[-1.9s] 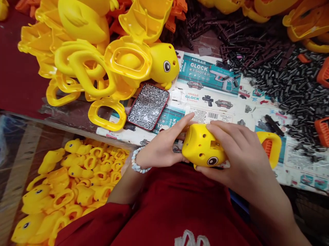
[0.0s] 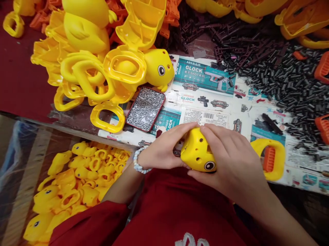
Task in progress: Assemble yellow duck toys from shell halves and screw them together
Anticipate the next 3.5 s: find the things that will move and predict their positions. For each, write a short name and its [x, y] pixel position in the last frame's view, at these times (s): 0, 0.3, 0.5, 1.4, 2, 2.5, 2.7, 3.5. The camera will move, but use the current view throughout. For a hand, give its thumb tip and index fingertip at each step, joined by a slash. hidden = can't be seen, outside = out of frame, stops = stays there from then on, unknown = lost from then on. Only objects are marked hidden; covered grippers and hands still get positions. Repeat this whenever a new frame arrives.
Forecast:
yellow duck toy shell with loop handle: [203, 151] [206, 150] [208, 151] [202, 153] [203, 152] [200, 151] [200, 150] [213, 145]
left hand: [194, 166]/[202, 123] [194, 166]/[203, 129] [199, 159]/[204, 135] [185, 162]/[196, 123] [185, 159]/[195, 122] [185, 162]/[194, 120] [203, 168]/[195, 121] [226, 177]/[201, 125]
right hand: [194, 159]/[201, 128] [191, 160]/[203, 129] [193, 160]/[207, 136] [191, 165]/[200, 139] [189, 164]/[201, 137] [189, 163]/[200, 138] [192, 168]/[204, 140] [235, 143]/[222, 129]

